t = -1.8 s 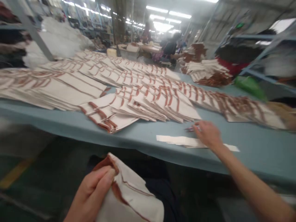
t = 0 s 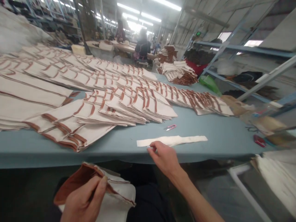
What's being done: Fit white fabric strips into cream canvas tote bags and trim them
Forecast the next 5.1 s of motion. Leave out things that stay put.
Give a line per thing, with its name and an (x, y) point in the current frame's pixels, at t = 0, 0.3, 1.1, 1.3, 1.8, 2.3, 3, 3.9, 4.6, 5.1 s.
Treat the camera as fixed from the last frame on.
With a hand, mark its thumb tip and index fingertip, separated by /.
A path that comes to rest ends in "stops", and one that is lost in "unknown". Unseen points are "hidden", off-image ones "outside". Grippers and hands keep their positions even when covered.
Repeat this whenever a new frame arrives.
cream canvas bag with brown lining: (106, 194) (120, 202) (114, 209) (114, 209) (135, 200) stops
white fabric strip: hidden hidden (171, 142) (168, 143) (152, 137) (146, 140) (179, 133) (213, 137) (132, 177) (96, 205)
left hand: (106, 181)/(105, 196) (121, 181)/(117, 200) (121, 176)/(118, 190) (127, 171)/(126, 170) (144, 159)/(143, 151) (146, 158)/(143, 146) (145, 157)/(143, 145) (145, 156)/(142, 144) (161, 220)/(162, 184) (85, 190)/(106, 179)
right hand: (151, 148)/(151, 148) (140, 142)/(140, 145) (140, 142)/(143, 143) (140, 142)/(142, 144) (153, 130)/(156, 137) (145, 138)/(147, 142) (191, 119)/(187, 119) (230, 118)/(224, 118) (162, 149)/(148, 166) (130, 169)/(115, 191)

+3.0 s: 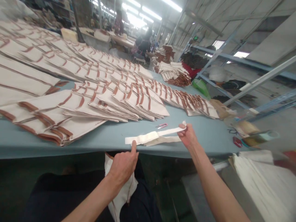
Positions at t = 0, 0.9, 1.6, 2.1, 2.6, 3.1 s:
white fabric strip: (169, 131) (199, 137) (118, 172) (76, 201) (66, 189) (81, 177)
left hand: (135, 154)/(133, 142) (134, 153)/(133, 141) (144, 214)/(149, 179) (65, 186)/(90, 175) (46, 177)/(74, 169) (73, 180)/(68, 198)
right hand: (181, 119)/(178, 119) (214, 120)/(210, 120) (149, 143)/(134, 161) (116, 164)/(99, 187) (89, 184)/(85, 190) (94, 171)/(106, 180)

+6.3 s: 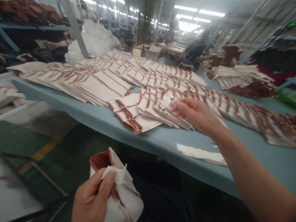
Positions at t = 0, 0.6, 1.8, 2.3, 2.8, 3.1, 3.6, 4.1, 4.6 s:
cream canvas bag with brown lining: (119, 192) (121, 188) (111, 215) outside outside outside outside outside (125, 216)
white fabric strip: (117, 174) (151, 191) (147, 177) (121, 190) (114, 200) (120, 196) (139, 184) (143, 184) (143, 186)
left hand: (114, 175)/(116, 186) (147, 220)/(154, 214) (98, 154)/(97, 180) (98, 186)/(99, 209) (98, 219)/(99, 221) (100, 217)/(108, 221) (120, 204)/(129, 208) (128, 198)/(130, 203) (123, 195)/(128, 197)
right hand: (172, 103)/(171, 110) (148, 162)/(138, 167) (142, 184)/(139, 200) (112, 198)/(112, 204) (103, 215)/(105, 214) (107, 211)/(110, 211) (126, 196)/(129, 197) (132, 193)/(133, 197) (132, 196)/(134, 201)

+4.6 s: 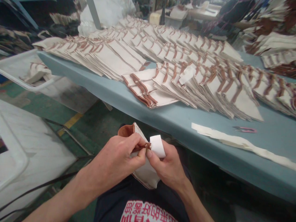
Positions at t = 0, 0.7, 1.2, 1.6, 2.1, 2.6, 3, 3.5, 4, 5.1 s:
cream canvas bag with brown lining: (141, 163) (140, 167) (139, 173) (143, 171) (148, 171) (144, 173) (144, 174) (145, 168) (144, 165) (141, 169)
white fabric strip: (157, 146) (154, 148) (157, 149) (160, 149) (162, 148) (160, 155) (165, 155) (163, 154) (159, 152) (161, 150)
left hand: (139, 149)/(144, 151) (136, 147)/(137, 153) (146, 160)/(145, 162) (144, 157)/(151, 165) (153, 157)/(152, 163) (142, 161)/(141, 173) (139, 164)/(142, 172) (143, 161)/(149, 168) (142, 157)/(147, 165) (146, 154)/(147, 159)
right hand: (147, 151)/(149, 155) (146, 153)/(146, 156) (148, 159)/(151, 161) (148, 155)/(153, 159) (149, 154)/(155, 159) (144, 164)/(148, 169) (147, 161)/(145, 166) (152, 158)/(151, 168) (148, 157)/(144, 156) (152, 155)/(151, 162)

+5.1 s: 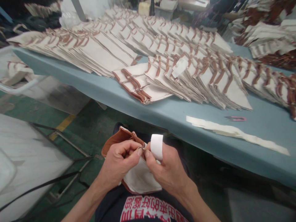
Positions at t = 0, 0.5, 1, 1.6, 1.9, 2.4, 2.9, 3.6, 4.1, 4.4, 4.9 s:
cream canvas bag with brown lining: (137, 166) (140, 158) (141, 160) (140, 162) (140, 160) (138, 160) (140, 169) (140, 170) (140, 164) stops
white fabric strip: (157, 146) (157, 151) (163, 150) (152, 157) (152, 159) (152, 157) (170, 164) (157, 149) (156, 145) (145, 144) (150, 145)
left hand: (142, 151)/(143, 157) (140, 149)/(143, 156) (143, 158)/(144, 164) (141, 160)/(140, 170) (142, 157)/(142, 167) (147, 169)/(143, 181) (152, 176)/(145, 184) (146, 159)/(140, 171) (144, 145)/(143, 156) (145, 143)/(143, 154) (144, 150)/(144, 158)
right hand: (147, 152)/(147, 159) (156, 152)/(155, 168) (152, 152)/(157, 155) (152, 157)/(151, 160) (151, 156)/(153, 159) (153, 147)/(160, 157) (159, 163)/(152, 170) (152, 157)/(148, 154) (153, 140)/(141, 149) (145, 146)/(134, 141) (145, 148)/(144, 139)

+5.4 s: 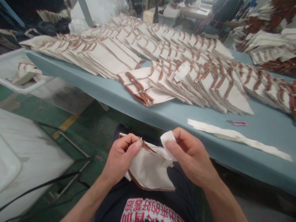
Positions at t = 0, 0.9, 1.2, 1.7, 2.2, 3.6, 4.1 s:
cream canvas bag with brown lining: (146, 165) (142, 165) (141, 164) (140, 164) (140, 165) (138, 171) (135, 175)
white fabric strip: (168, 141) (151, 154) (152, 151) (152, 152) (152, 152) (148, 174) (150, 171)
left hand: (142, 141)/(139, 152) (142, 144)/(142, 158) (142, 145)/(140, 159) (142, 145)/(140, 159) (145, 153)/(144, 154) (140, 158)/(137, 164) (136, 152)/(137, 156)
right hand: (162, 142)/(167, 149) (148, 151)/(152, 161) (147, 150)/(151, 160) (147, 149)/(152, 160) (147, 148)/(151, 157) (146, 154)/(141, 159) (165, 149)/(166, 136)

